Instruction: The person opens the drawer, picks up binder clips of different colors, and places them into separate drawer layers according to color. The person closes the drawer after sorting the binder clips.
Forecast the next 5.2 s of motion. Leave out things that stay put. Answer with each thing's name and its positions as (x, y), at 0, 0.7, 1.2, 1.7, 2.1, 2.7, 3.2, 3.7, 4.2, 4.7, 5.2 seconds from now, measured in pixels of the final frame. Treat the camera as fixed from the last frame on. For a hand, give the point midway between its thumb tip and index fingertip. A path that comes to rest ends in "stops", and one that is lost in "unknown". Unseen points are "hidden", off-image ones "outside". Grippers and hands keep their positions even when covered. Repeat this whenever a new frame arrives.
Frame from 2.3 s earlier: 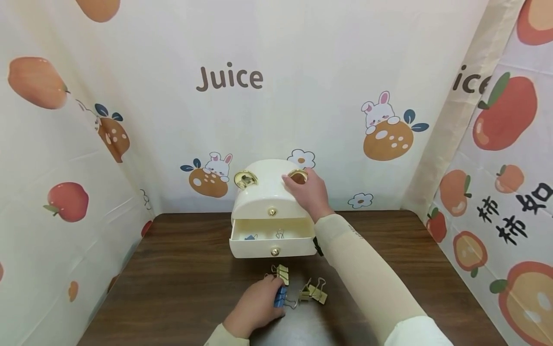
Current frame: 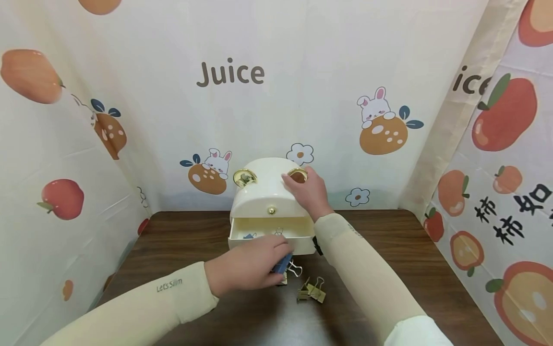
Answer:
blue binder clip: (283, 263) (284, 212) (292, 209) (299, 218) (301, 224) hidden hidden (298, 231) stops
left hand: (289, 266) (290, 216) (297, 213) (303, 224) (303, 228) (303, 227) (302, 226) (300, 235) (282, 245) (277, 254) (279, 256)

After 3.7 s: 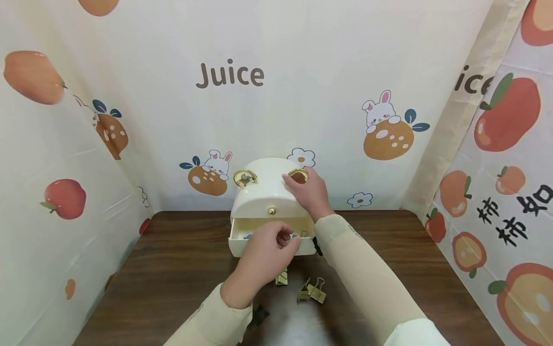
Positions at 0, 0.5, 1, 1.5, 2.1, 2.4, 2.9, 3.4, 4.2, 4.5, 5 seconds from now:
cream rectangular drawer with gold knob: (272, 244) (272, 244) (272, 244) (272, 244) (272, 240) (272, 236) (272, 227) stops
left hand: (297, 239) (280, 249) (275, 257) (278, 259) (278, 253) (278, 246) (276, 236) (274, 236) (274, 217) stops

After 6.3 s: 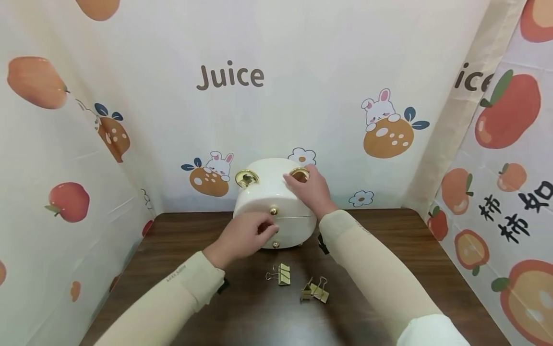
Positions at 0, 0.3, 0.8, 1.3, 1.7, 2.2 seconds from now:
left hand: (274, 230) (257, 200) (248, 169) (254, 172) (253, 177) (253, 177)
right hand: (293, 174) (303, 175) (317, 203) (283, 226) (272, 221) (268, 216)

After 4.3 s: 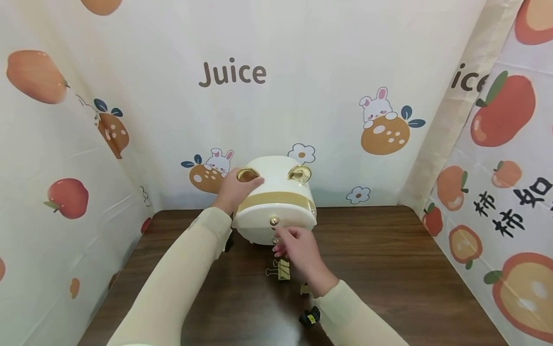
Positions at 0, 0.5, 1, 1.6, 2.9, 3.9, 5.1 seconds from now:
gold binder clip: (304, 289) (304, 289) (304, 289) (306, 287) (304, 265) (286, 194) (255, 191)
right hand: (274, 234) (297, 253) (306, 260) (304, 294) (302, 273) (283, 201) (251, 198)

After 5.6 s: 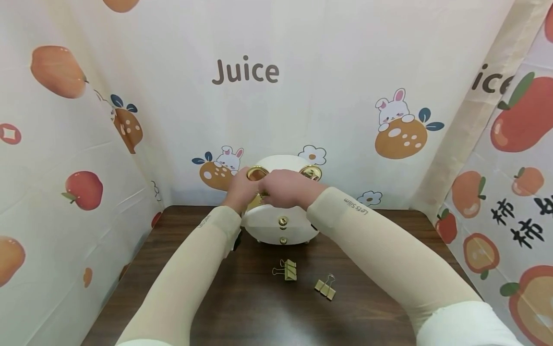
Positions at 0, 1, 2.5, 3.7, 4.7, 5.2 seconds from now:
gold binder clip: (290, 271) (290, 271) (290, 271) hidden (283, 270) (272, 268)
right hand: (266, 201) (267, 206) (270, 233) (273, 276) (283, 273) (274, 273)

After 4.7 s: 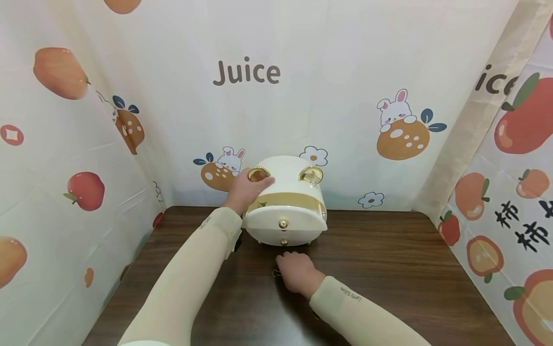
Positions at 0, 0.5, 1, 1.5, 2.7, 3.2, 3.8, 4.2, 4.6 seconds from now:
gold binder clip: (283, 271) (273, 270) (266, 250) (289, 202) (290, 196) (286, 200) (280, 204) (277, 207) (277, 207)
right hand: (284, 274) (274, 275) (265, 257) (282, 211) (288, 201) (288, 207) (286, 209) (283, 207) (301, 204)

